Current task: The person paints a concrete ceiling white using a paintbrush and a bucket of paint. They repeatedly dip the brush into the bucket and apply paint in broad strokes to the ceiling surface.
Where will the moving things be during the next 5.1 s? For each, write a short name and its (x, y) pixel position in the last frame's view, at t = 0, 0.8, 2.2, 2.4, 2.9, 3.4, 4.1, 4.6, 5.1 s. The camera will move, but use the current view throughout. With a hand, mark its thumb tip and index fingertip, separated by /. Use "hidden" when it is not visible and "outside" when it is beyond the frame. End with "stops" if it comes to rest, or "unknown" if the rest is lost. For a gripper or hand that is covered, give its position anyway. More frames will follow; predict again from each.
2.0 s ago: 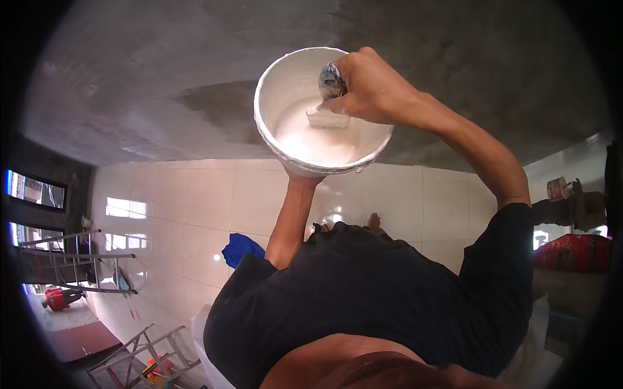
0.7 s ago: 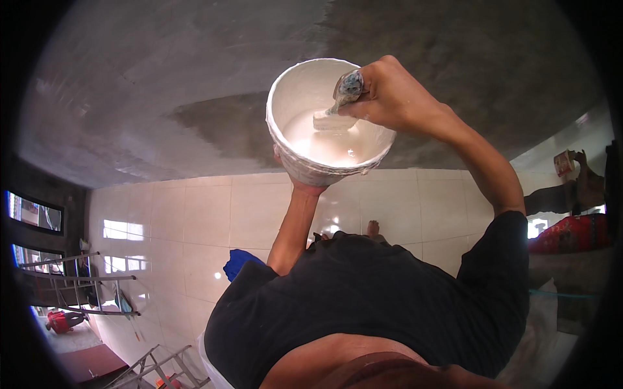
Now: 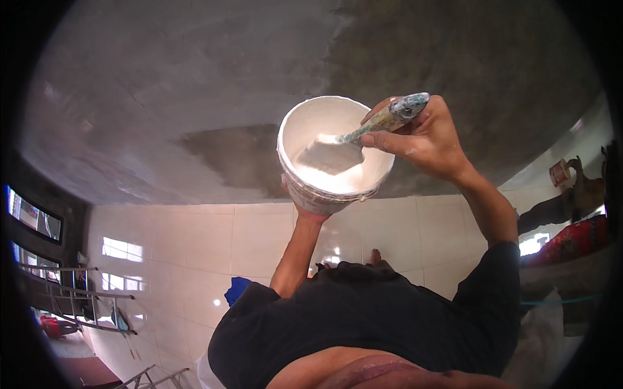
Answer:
white paint bucket: (333, 155) (316, 141) (331, 138) (330, 138) (333, 130) (325, 131) (295, 137) (298, 135) (286, 140)
wide paintbrush: (356, 136) (372, 84) (367, 64) (377, 54) (365, 85) outside hidden hidden hidden
left hand: (283, 175)/(316, 155) (270, 170)/(304, 141) (286, 161)/(319, 135) (282, 164)/(320, 135) (288, 153)/(322, 130) (284, 153)/(323, 126) (272, 156)/(303, 130) (272, 155)/(300, 130) (263, 159)/(294, 130)
right hand: (370, 142)/(367, 125) (391, 90)/(384, 75) (380, 76)/(377, 61) (389, 67)/(387, 51) (379, 87)/(373, 75) outside unknown

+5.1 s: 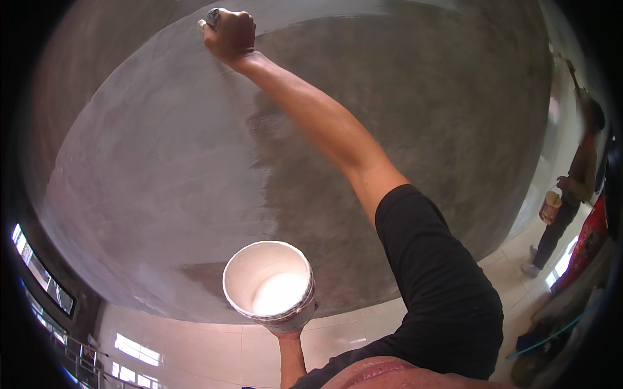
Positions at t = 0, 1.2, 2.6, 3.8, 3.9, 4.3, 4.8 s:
white paint bucket: (270, 286) (270, 284) (270, 285) (286, 290) (290, 293) (300, 307) (319, 323)
wide paintbrush: (210, 19) outside hidden (337, 122) (364, 159) (368, 248) (368, 273)
left hand: (253, 302)/(275, 277) (263, 302)/(290, 276) (255, 301)/(277, 273) (265, 302)/(290, 282) (270, 302)/(297, 283) (273, 313)/(300, 295) (296, 327)/(321, 307)
right hand: (207, 26)/(213, 25) outside outside (359, 113)/(356, 113) (396, 152)/(390, 154) (402, 250)/(391, 253) (398, 277)/(388, 279)

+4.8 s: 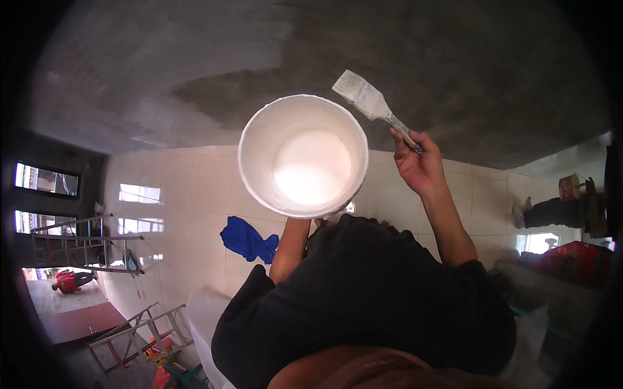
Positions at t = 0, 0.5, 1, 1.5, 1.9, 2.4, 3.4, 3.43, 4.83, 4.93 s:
white paint bucket: (303, 157) (312, 195) (325, 188) (309, 175) (339, 178) (364, 197) (357, 182) (357, 181) (341, 193) (344, 191)
wide paintbrush: (378, 109) (378, 133) (392, 113) (391, 111) (398, 119) (389, 110) (384, 114) (385, 113) (395, 119) (407, 132)
left hand: (275, 157)/(309, 137) (287, 187)/(320, 164) (295, 177)/(328, 156) (293, 162)/(328, 147) (307, 173)/(338, 156) (294, 182)/(306, 175) (350, 169)/(356, 179) (349, 169)/(356, 179) (323, 163)/(335, 171) (322, 162)/(333, 171)
right hand: (413, 130)/(401, 127) (411, 153)/(399, 150) (391, 142)/(382, 142) (371, 150)/(386, 149) (381, 173)/(393, 166) (368, 154)/(373, 151) (362, 146)/(366, 143) (361, 147)/(365, 143) (409, 156)/(407, 145) (428, 161)/(424, 148)

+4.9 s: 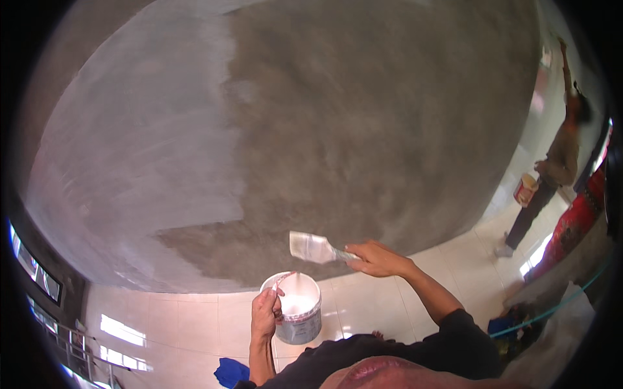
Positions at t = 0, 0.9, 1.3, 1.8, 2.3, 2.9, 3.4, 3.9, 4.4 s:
white paint bucket: (294, 308) (308, 300) (308, 299) (304, 303) (304, 306) (309, 304) (312, 298) (311, 300) (305, 301)
wide paintbrush: (326, 252) (345, 271) (321, 293) (313, 306) (312, 299) (316, 288) (315, 286) (316, 293) (308, 271)
left hand: (272, 290)/(282, 295) (282, 285)/(294, 294) (287, 284)/(297, 292) (287, 288)/(299, 297) (287, 286)/(297, 294) (284, 280)/(295, 289) (284, 277)/(296, 285) (286, 280)/(299, 287) (281, 283)/(294, 289)
right hand: (348, 265)/(346, 257) (372, 263)/(367, 255) (338, 285)/(334, 280) (322, 295)/(319, 294) (319, 290)/(318, 289) (326, 280)/(317, 272) (326, 279)/(321, 273) (328, 286)/(325, 281) (317, 275)/(314, 268)

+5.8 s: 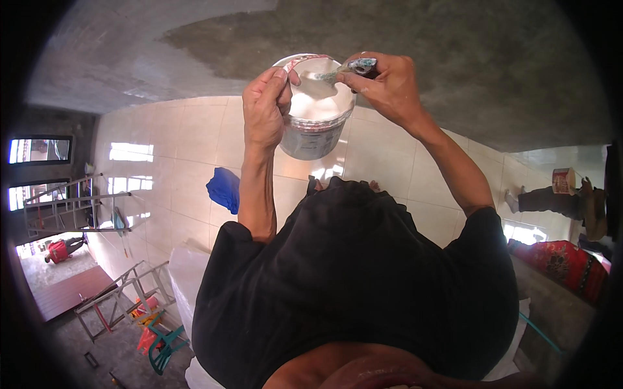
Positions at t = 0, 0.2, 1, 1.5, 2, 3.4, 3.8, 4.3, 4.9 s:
wide paintbrush: (334, 76) (322, 88) (334, 73) (323, 87) (324, 72) (334, 78) (327, 94) (331, 72) (330, 93)
right hand: (343, 78)/(347, 69) (333, 80)/(337, 79) (336, 81)/(341, 72) (335, 80)/(339, 77) (330, 80)/(331, 66) (339, 84)/(338, 71) (340, 87)/(343, 83) (335, 81)/(338, 69) (336, 88)/(341, 84)

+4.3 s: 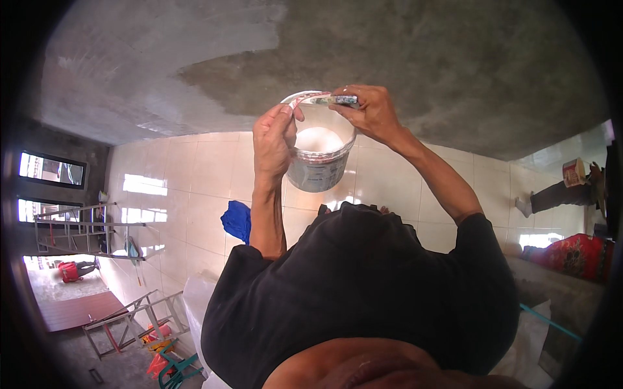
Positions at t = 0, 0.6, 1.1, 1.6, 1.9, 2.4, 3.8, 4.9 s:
wide paintbrush: (330, 100) (330, 119) (328, 103) (321, 120) (324, 108) (328, 102) (325, 114) (325, 117)
right hand: (335, 108)/(336, 97) (335, 114)/(339, 111) (331, 112)/(334, 102) (329, 111)/(332, 109) (333, 109)/(334, 102) (332, 110)/(333, 96) (335, 108)/(339, 105) (329, 109)/(333, 107)

